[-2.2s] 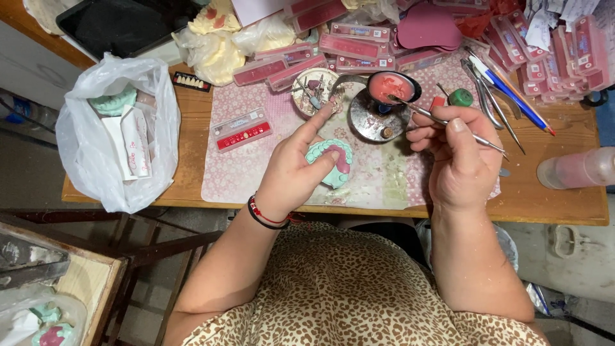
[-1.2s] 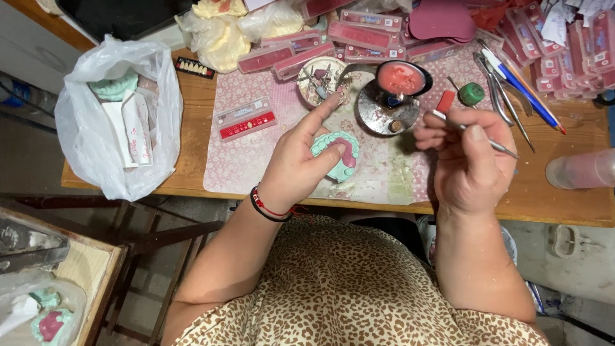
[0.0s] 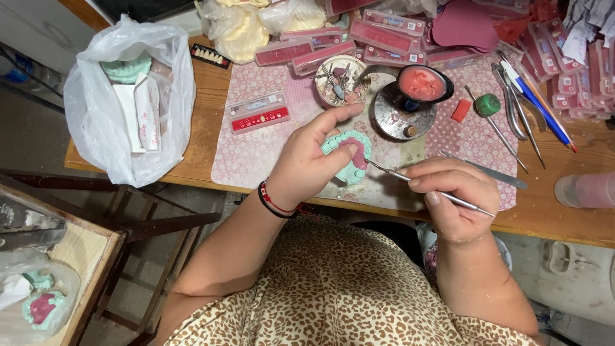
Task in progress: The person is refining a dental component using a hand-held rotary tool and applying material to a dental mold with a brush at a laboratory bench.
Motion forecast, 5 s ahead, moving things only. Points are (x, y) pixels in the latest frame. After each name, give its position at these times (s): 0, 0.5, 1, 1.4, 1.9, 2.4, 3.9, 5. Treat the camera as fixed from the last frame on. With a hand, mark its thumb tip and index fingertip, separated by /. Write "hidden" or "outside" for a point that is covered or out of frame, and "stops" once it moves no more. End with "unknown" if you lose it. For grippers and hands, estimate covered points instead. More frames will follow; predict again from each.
green dental cast with pink wax: (348, 156) (347, 156) (347, 156) (346, 155) (340, 150) (256, 143) (294, 156) (309, 161)
thin metal wax carver: (430, 188) (433, 190) (433, 192) (429, 191) (506, 150) (455, 142) (447, 147) (447, 147)
left hand: (347, 146)/(354, 105) (347, 147)/(355, 107) (347, 148)/(356, 110) (347, 148)/(357, 111) (344, 141)/(355, 112) (255, 137)/(249, 120) (292, 156)/(281, 137) (308, 167)/(300, 151)
right hand: (427, 196)/(414, 189) (430, 199)/(415, 191) (430, 199)/(416, 193) (425, 196)/(413, 189) (486, 168)/(503, 132) (455, 137)/(455, 130) (318, 150)/(321, 139) (322, 166)/(328, 153)

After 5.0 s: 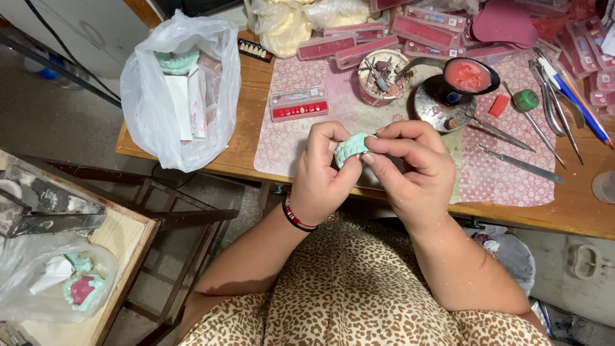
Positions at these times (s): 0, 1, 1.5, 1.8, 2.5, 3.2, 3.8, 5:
green dental cast with pink wax: (353, 150) (356, 156) (364, 166) (367, 174) (368, 177) (369, 177) (368, 176) (374, 180)
left hand: (349, 156)/(344, 140) (348, 161)/(343, 151) (360, 162)/(356, 157) (370, 168)/(366, 165) (365, 168)/(368, 168) (364, 166)/(371, 165) (362, 163)/(374, 166) (370, 173)/(380, 174)
right hand: (366, 154)/(374, 141) (372, 158)/(375, 152) (378, 173)/(392, 165) (380, 177)/(392, 175) (375, 179)/(386, 178) (381, 176)/(391, 174) (380, 175)/(386, 172) (386, 180)/(395, 178)

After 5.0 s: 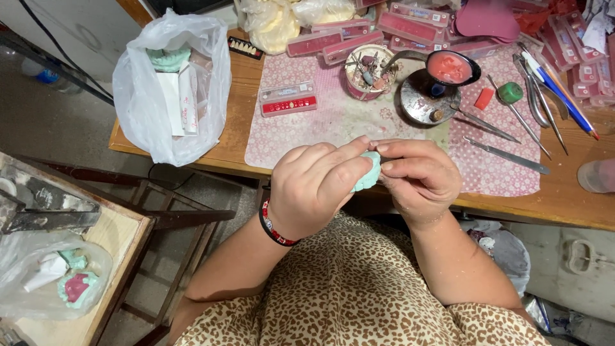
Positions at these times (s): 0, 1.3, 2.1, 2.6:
green dental cast with pink wax: (363, 171) (349, 153) (343, 149) (335, 143)
round metal spirit lamp: (429, 99) (433, 113) stops
small artificial tooth: hidden (368, 151) (378, 144) (383, 140)
left hand: (358, 162)/(368, 163) (361, 157)/(344, 139) (341, 156)/(340, 135) (333, 146)/(331, 122)
right hand: (376, 172)/(385, 170) (417, 148)/(455, 93) (362, 154)/(370, 144) (382, 144)/(384, 135)

